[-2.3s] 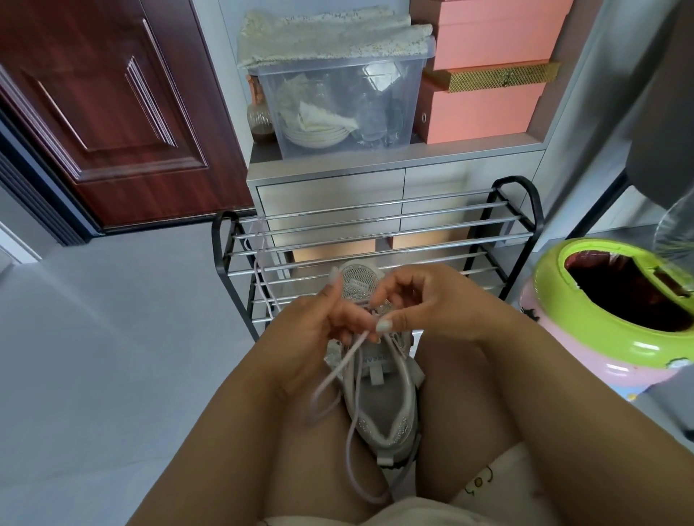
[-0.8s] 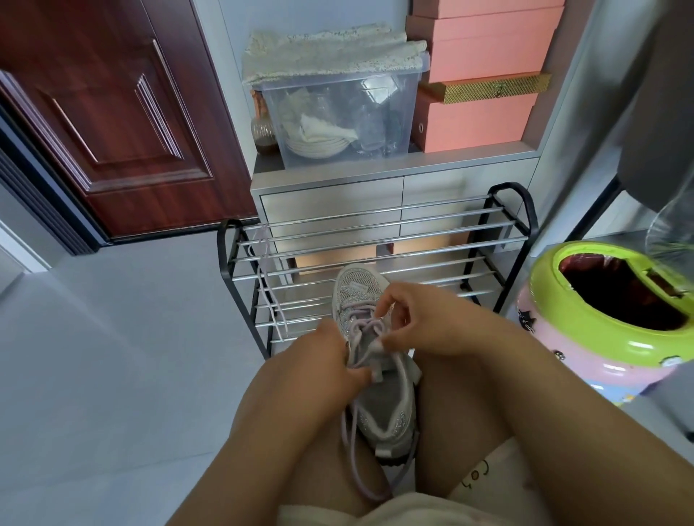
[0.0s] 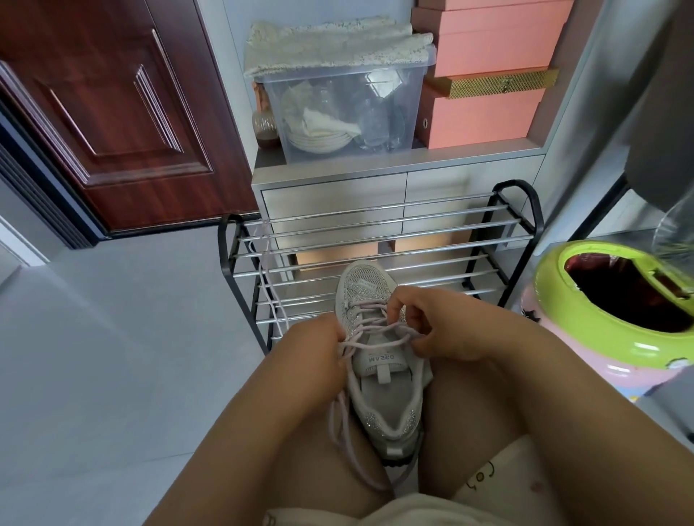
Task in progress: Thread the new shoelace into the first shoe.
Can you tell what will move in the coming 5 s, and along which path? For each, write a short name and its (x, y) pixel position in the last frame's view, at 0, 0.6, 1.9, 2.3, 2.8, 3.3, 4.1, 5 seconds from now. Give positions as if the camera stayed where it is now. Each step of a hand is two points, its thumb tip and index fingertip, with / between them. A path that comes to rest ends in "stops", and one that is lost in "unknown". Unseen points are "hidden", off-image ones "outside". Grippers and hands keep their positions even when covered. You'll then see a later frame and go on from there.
grey mesh sneaker: (381, 363) (382, 364) (386, 360) (398, 363) (383, 364) (383, 366) stops
pale lilac shoelace: (371, 331) (379, 317) (376, 337) (388, 327) (378, 342) (377, 336) (377, 340) (369, 352)
left hand: (343, 355)/(347, 337) (347, 290)/(371, 282) (382, 398)/(413, 387) (386, 376)/(394, 373) (379, 400)/(351, 403) (375, 377)/(349, 387) (379, 347)/(348, 337) (360, 365)/(352, 352)
right hand: (412, 344)/(388, 325) (409, 345)/(385, 311) (409, 345)/(384, 315) (412, 344)/(387, 314) (402, 348)/(410, 322) (405, 408)/(430, 400) (391, 394)/(437, 378) (385, 353)/(364, 350)

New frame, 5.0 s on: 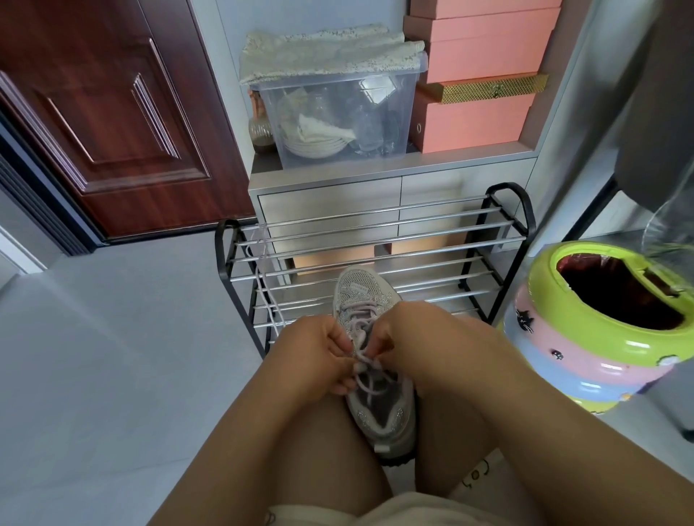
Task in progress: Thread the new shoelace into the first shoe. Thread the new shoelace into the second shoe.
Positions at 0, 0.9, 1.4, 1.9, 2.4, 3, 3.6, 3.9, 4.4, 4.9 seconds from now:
grey mesh sneaker: (376, 371) (375, 366) (376, 365) (379, 358) (383, 344) (397, 386) (399, 418) stops
pale lilac shoelace: (363, 352) (368, 346) (359, 336) (369, 324) (383, 312) (394, 347) (397, 372) (393, 369) stops
left hand: (355, 366)/(347, 353) (359, 339)/(349, 342) (337, 339)/(342, 347) (341, 330)/(344, 340) (360, 304)/(362, 315) (373, 350)/(380, 350) (379, 375)/(383, 378) (375, 372)/(381, 373) (375, 371)/(382, 373) (377, 362)/(380, 368)
right hand: (379, 353)/(359, 350) (387, 374)/(397, 384) (366, 349)/(357, 346) (389, 314)/(396, 325) (399, 299)/(414, 317) (415, 338)/(418, 350) (411, 362)/(418, 374) (402, 357)/(413, 368) (405, 362)/(411, 372) (401, 359)/(407, 363)

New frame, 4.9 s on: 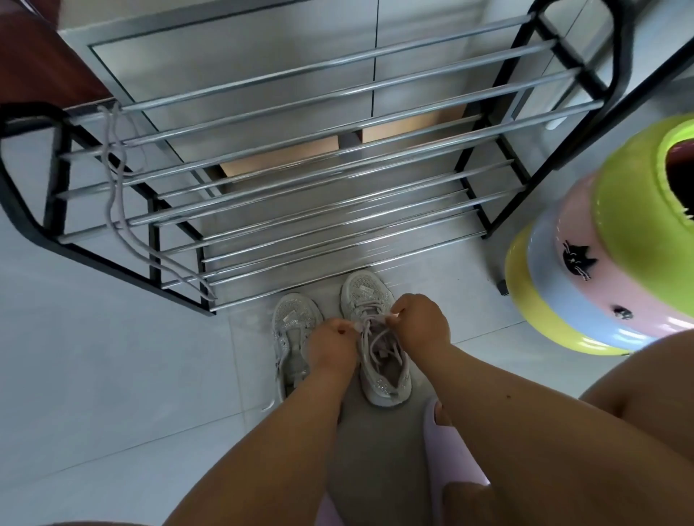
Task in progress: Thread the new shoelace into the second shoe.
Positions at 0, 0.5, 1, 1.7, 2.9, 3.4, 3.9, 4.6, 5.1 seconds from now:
grey mesh sneaker: (376, 338) (388, 324) (388, 324) (388, 324) hidden hidden hidden hidden hidden
grey mesh sneaker: (293, 350) (305, 364) (307, 365) (318, 374) (330, 462) (303, 480) (301, 429) hidden hidden
pale lilac shoelace: (119, 206) (119, 206) (119, 206) (119, 206) (119, 206) (142, 230) (141, 191) (86, 4) (269, 87)
left hand: (355, 322)/(359, 327) (270, 343)/(267, 343) (272, 359)/(276, 374) (280, 375)/(273, 401) outside (58, 219)/(80, 211) (89, 161)/(93, 154) unknown
right hand: (387, 312)/(395, 315) (308, 337)/(323, 331) (316, 345)/(317, 346) (337, 360)/(355, 371) outside (100, 223)/(259, 279) (159, 153)/(279, 228) unknown

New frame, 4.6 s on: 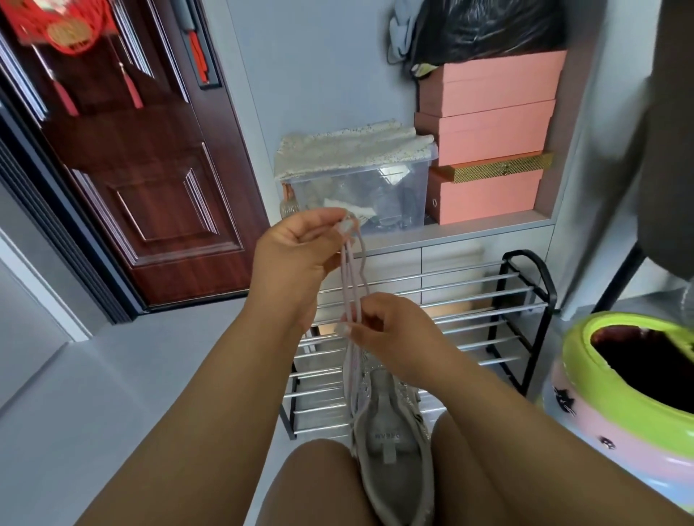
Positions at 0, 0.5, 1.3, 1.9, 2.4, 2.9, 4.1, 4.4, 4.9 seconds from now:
grey mesh sneaker: (388, 428) (388, 428) (389, 426) (387, 450) (403, 475) (402, 463) (414, 472) (413, 468) (413, 466)
pale lilac shoelace: (350, 282) (380, 296) (397, 348) (378, 377) (384, 394) (440, 362) (412, 372) (429, 361) (422, 364)
left hand: (349, 226)/(344, 214) (374, 304)/(390, 328) (389, 392)/(359, 396) (371, 403)/(362, 418) (380, 431)/(366, 454) (356, 359)/(365, 370) (398, 388)/(416, 410) (394, 380)/(423, 416) (394, 379)/(421, 410)
right hand: (334, 322)/(341, 334) (366, 286)/(360, 299) (384, 342)/(392, 361) (378, 390)/(400, 413) (386, 415)/(410, 442) (435, 353)/(435, 354) (416, 395)/(409, 384) (436, 394)/(429, 382) (430, 399)/(427, 386)

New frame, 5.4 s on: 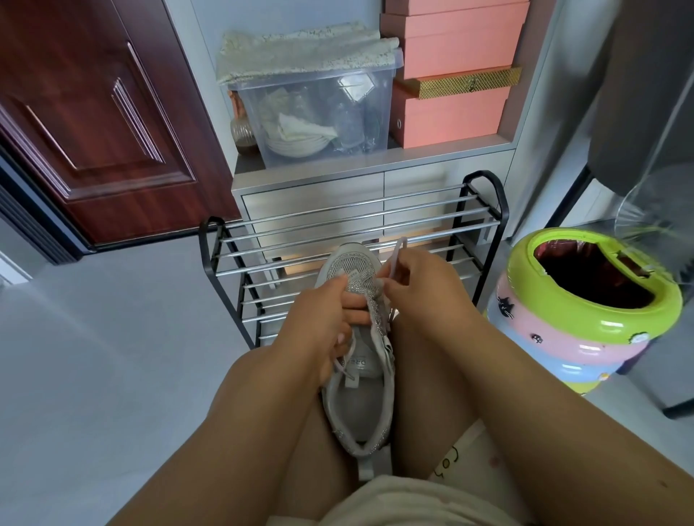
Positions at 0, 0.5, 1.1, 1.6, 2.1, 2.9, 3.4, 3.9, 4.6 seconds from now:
pale lilac shoelace: (390, 271) (382, 292) (382, 297) (375, 300) (373, 300) (368, 300) (371, 300) stops
left hand: (344, 274)/(370, 305) (342, 272)/(375, 304) (342, 256)/(375, 300) (361, 299)/(369, 298) (367, 310)/(366, 297) (357, 314)/(363, 296) (350, 316)/(364, 296) (351, 316)/(366, 297) (377, 311)/(376, 309)
right hand: (375, 279)/(378, 279) (368, 290)/(368, 291) (349, 314)/(372, 306) (396, 322)/(376, 299) (393, 310)/(374, 300) (378, 309)/(371, 299) (384, 307)/(376, 283) (386, 308)/(375, 301) (392, 312)/(375, 297)

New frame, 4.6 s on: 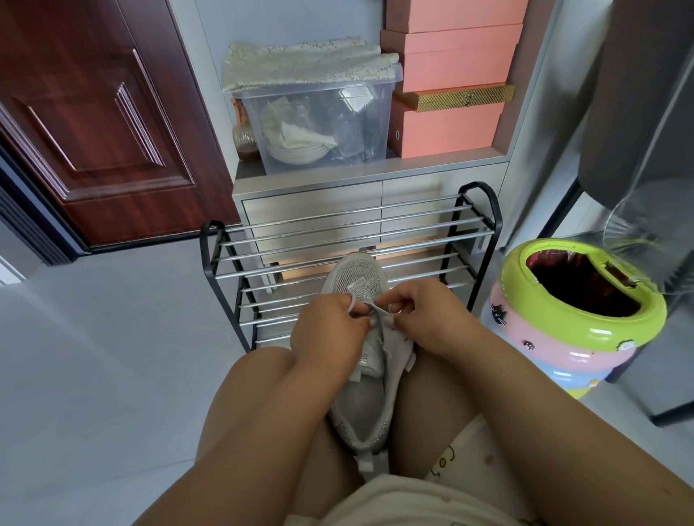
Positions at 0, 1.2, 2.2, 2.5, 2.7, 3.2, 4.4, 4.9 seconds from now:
grey mesh sneaker: (369, 356) (361, 351) (351, 351) stops
pale lilac shoelace: (372, 307) (348, 320) (305, 281) (333, 294) (325, 283) (322, 306) (323, 332) (330, 326)
left hand: (375, 315)/(375, 313) (366, 353)/(335, 353) (267, 228)/(284, 231) (281, 242)/(284, 252) (321, 274)/(329, 294) (323, 295)/(324, 300) (327, 288)/(319, 293) (323, 288)/(322, 292)
right hand: (390, 315)/(374, 301) (386, 314)/(382, 290) (316, 288)/(319, 289) (329, 275)/(326, 277) (324, 277)/(323, 280) (311, 329)/(339, 326) (312, 322)/(333, 323) (322, 285)/(351, 334)

